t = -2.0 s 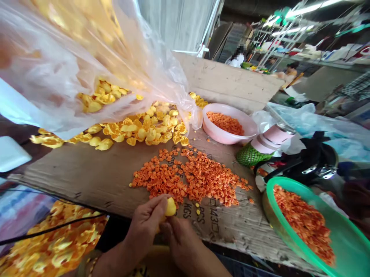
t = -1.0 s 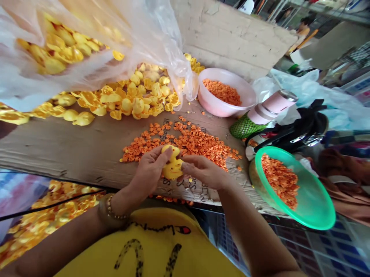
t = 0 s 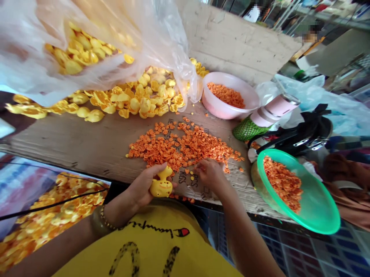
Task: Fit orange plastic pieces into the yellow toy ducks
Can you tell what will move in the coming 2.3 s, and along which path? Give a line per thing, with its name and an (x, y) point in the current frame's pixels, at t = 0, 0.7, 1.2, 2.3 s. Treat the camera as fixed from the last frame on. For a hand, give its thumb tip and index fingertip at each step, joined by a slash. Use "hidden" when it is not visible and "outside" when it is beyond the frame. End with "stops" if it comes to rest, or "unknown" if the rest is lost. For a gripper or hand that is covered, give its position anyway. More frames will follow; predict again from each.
small orange plastic piece: hidden (189, 154) (175, 175) (168, 186)
left hand: (167, 166)/(169, 170) (166, 162)/(169, 167) (162, 162)/(165, 164) (159, 163)/(160, 167)
right hand: (196, 167)/(194, 169) (192, 159)/(192, 154) (175, 177)/(179, 177) (178, 182)/(176, 190)

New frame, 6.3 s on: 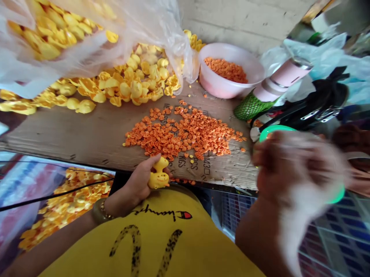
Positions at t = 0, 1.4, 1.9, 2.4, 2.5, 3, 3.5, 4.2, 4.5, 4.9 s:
yellow toy duck shell: (159, 175) (161, 169) (159, 168) (161, 170) (161, 170) (160, 174) (157, 171) (135, 168) hidden hidden
left hand: (161, 158)/(166, 164) (160, 153)/(166, 156) (159, 155)/(165, 156) (162, 156)/(164, 159) (162, 156)/(164, 160) (160, 160)/(161, 164) (157, 157)/(159, 159) (134, 158)/(141, 170) (107, 196)/(111, 195) (151, 130)/(158, 137)

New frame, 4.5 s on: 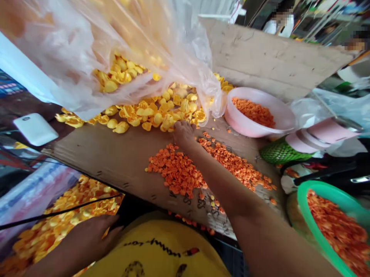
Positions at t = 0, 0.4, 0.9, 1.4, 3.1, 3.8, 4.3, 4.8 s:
yellow toy duck shell: hidden (190, 151) (181, 163) (183, 171) (186, 211) (183, 208) (179, 210) (177, 210)
yellow toy duck shell: hidden (195, 142) (188, 149) (193, 163) stops
small orange plastic piece: hidden hidden hidden hidden (215, 206) (193, 217) (186, 218) (183, 219)
left hand: (120, 225)/(122, 223) (182, 167)/(185, 174) (185, 161)/(183, 159) (193, 186)/(178, 160) (190, 195)/(194, 198) (188, 190)/(193, 197) (186, 191)/(190, 199) (183, 190)/(185, 197)
right hand: (174, 134)/(175, 129) (195, 149)/(200, 152) (209, 181)/(208, 181) (207, 183)/(205, 184) (222, 208)/(221, 203) (199, 221)/(196, 222) (194, 220)/(188, 224) (193, 215)/(187, 217)

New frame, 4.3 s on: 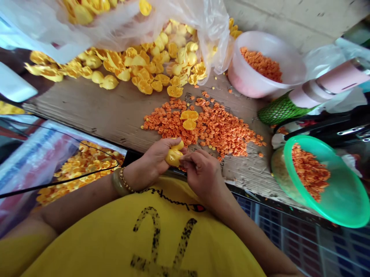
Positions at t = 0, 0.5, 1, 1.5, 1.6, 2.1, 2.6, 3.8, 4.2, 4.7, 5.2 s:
yellow toy duck shell: (175, 155) (172, 156) (176, 153) (178, 154) (180, 156) (181, 161) (180, 163) (181, 152) (151, 156) hidden hidden
yellow toy duck shell: (189, 120) (189, 120) (189, 120) (189, 120) (189, 120) (189, 120) (189, 120) (189, 120) (189, 120) (198, 120) (174, 146)
small orange plastic piece: hidden hidden hidden hidden hidden (208, 160) (186, 163) hidden hidden hidden hidden
left hand: (181, 141)/(185, 146) (178, 142)/(180, 146) (187, 137)/(181, 137) (184, 141)/(185, 140) (184, 144)/(185, 141) (186, 146)/(190, 147) (186, 149)/(186, 152) (186, 146)/(190, 145) (161, 143)/(162, 139) (131, 172)/(129, 169) (176, 128)/(182, 137)
right hand: (188, 161)/(182, 164) (187, 156)/(182, 160) (179, 163)/(184, 178) (219, 158)/(215, 163) (225, 157)/(222, 156) (210, 159)/(209, 155) (189, 166)/(186, 165) (178, 160)/(178, 170) (180, 142)/(184, 153) (197, 120)/(200, 116) (205, 142)/(203, 141)

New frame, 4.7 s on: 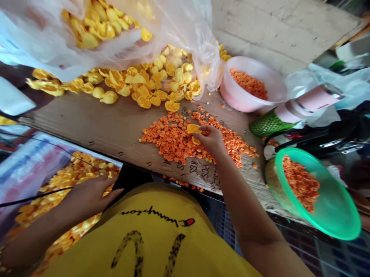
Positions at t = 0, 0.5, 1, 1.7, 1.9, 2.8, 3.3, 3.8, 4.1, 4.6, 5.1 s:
yellow toy duck shell: (195, 133) (172, 160) (181, 166) (172, 162) (173, 164) (171, 169) (176, 171) (172, 167) (173, 169) (174, 172) (172, 175)
small orange plastic piece: hidden hidden hidden (195, 160) (183, 172) (179, 179) hidden hidden hidden hidden hidden
left hand: (128, 187)/(126, 183) (174, 143)/(180, 151) (187, 145)/(189, 159) (175, 148)/(183, 150) (175, 150)/(184, 154) (174, 154)/(180, 158) (181, 154)/(183, 158) (175, 153)/(184, 157) (175, 156)/(183, 159) (178, 159)/(182, 162) (177, 162)/(179, 166)
right hand: (193, 133)/(197, 129) (202, 155)/(200, 153) (204, 145)/(200, 148) (193, 165)/(190, 166) (189, 173)/(184, 172) (187, 175)/(184, 180) (179, 180)/(183, 196) (204, 154)/(203, 158) (197, 154)/(197, 155) (185, 174)/(180, 176) (182, 182)/(173, 181)

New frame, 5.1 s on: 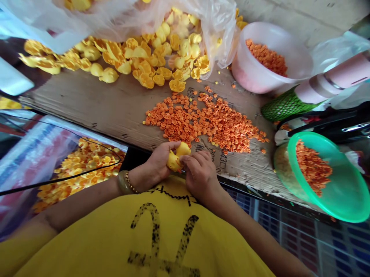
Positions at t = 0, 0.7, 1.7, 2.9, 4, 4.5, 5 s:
yellow toy duck shell: (177, 157) (182, 151) hidden hidden hidden hidden hidden
yellow toy duck shell: (177, 85) (177, 85) (177, 79) (184, 145) (179, 151) (177, 152) (185, 151)
left hand: (182, 144)/(184, 148) (187, 141)/(191, 139) unknown
right hand: (187, 164)/(178, 163) (185, 162)/(182, 168) (173, 87)/(179, 78) (209, 140)/(202, 141) (191, 160)/(185, 165) (185, 163)/(189, 175) (185, 165)/(189, 178)

